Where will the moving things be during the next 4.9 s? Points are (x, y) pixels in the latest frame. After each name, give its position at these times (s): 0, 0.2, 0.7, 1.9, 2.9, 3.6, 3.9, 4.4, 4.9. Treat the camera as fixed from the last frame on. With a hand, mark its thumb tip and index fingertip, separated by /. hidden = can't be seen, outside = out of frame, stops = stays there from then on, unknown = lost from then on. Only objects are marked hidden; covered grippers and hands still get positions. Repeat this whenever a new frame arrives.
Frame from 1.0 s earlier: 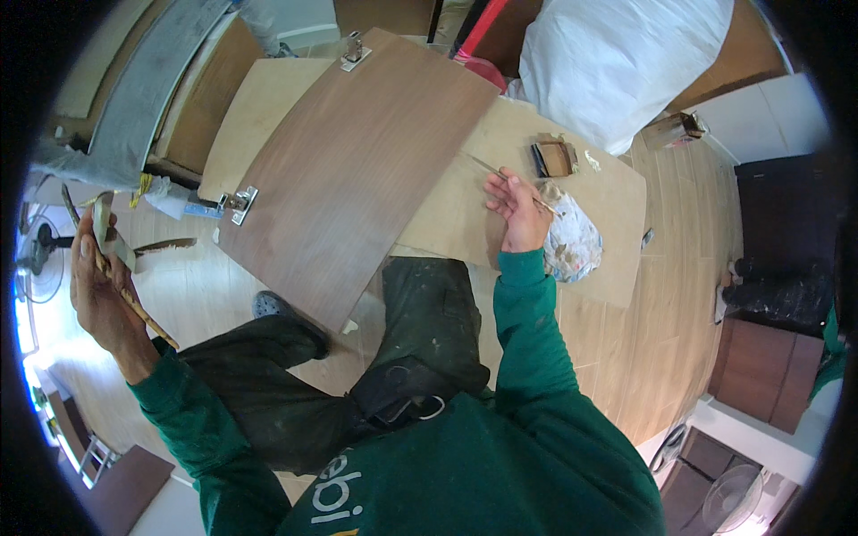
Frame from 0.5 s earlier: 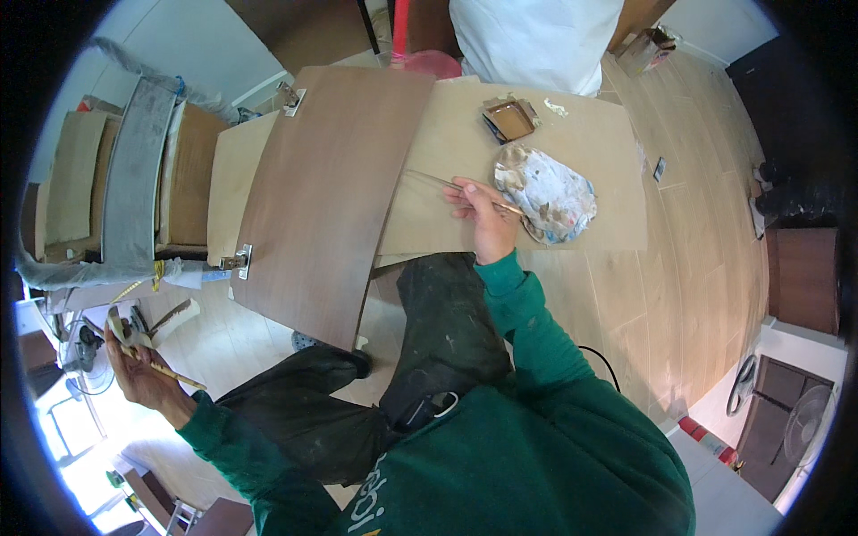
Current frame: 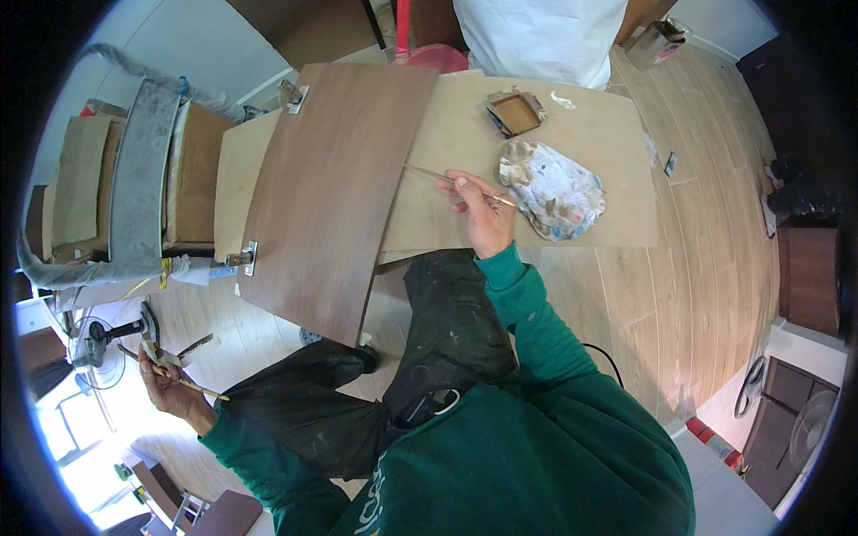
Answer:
thin paintbrush: (464, 186) (462, 187) (462, 188) (457, 206) (465, 254) (301, 438) (234, 431) (199, 441) (204, 448)
yellow-handled paintbrush: (170, 375) (172, 376) (174, 375) (174, 377) (190, 409) (302, 460) (255, 462) (219, 464) (226, 471)
small folded piece of sandpaper: (161, 358) (164, 357) (165, 355) (164, 358) (174, 384) (214, 426) (239, 448) (217, 461) (223, 466)
left hand: (141, 365)/(142, 341) (144, 363)/(146, 340) (144, 365)/(146, 340) (145, 368)/(146, 344) (152, 381)/(146, 365) (247, 432)/(256, 396) (197, 425)/(201, 411) (176, 442)/(177, 427) (186, 454)/(191, 437)
right hand: (463, 178)/(451, 174) (460, 180)/(449, 176) (461, 180)/(448, 177) (455, 198)/(444, 196) (456, 256)/(438, 246) (302, 441)/(293, 433) (378, 360)/(354, 340) (415, 152)/(406, 149) (403, 194)/(394, 186)

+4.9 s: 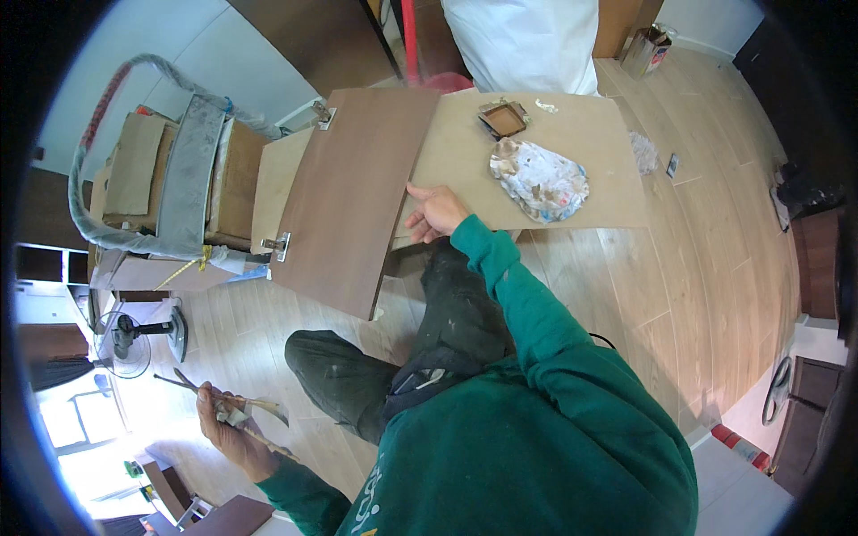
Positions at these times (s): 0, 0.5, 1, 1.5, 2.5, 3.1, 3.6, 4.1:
thin paintbrush: (217, 395) (217, 382) (213, 363) (212, 365) (208, 376) (209, 369) (212, 372) (212, 353)
yellow-handled paintbrush: (233, 421) (227, 407) (225, 389) (224, 389) (220, 399) (222, 392) (225, 395) (225, 381)
small folded piece of sandpaper: (232, 415) (224, 400) (223, 382) (224, 385) (220, 394) (221, 385) (227, 390) (229, 373)
stained white rag: (539, 180) (539, 180) (534, 171) (476, 212) (458, 186) (433, 255) (482, 193) (445, 185)
left hand: (199, 397)/(207, 385) (192, 382)/(199, 369) (194, 365)/(201, 353) (195, 365)/(203, 355) (190, 375)/(200, 366) (194, 367)/(202, 359) (198, 373)/(207, 363) (202, 357)/(212, 344)
right hand: (413, 195)/(407, 191) (466, 220)/(452, 222) (530, 178)/(543, 169) (493, 176)/(492, 164) (453, 148)/(449, 148) (425, 226)/(417, 221) (471, 155)/(463, 146) (450, 188)/(443, 163)

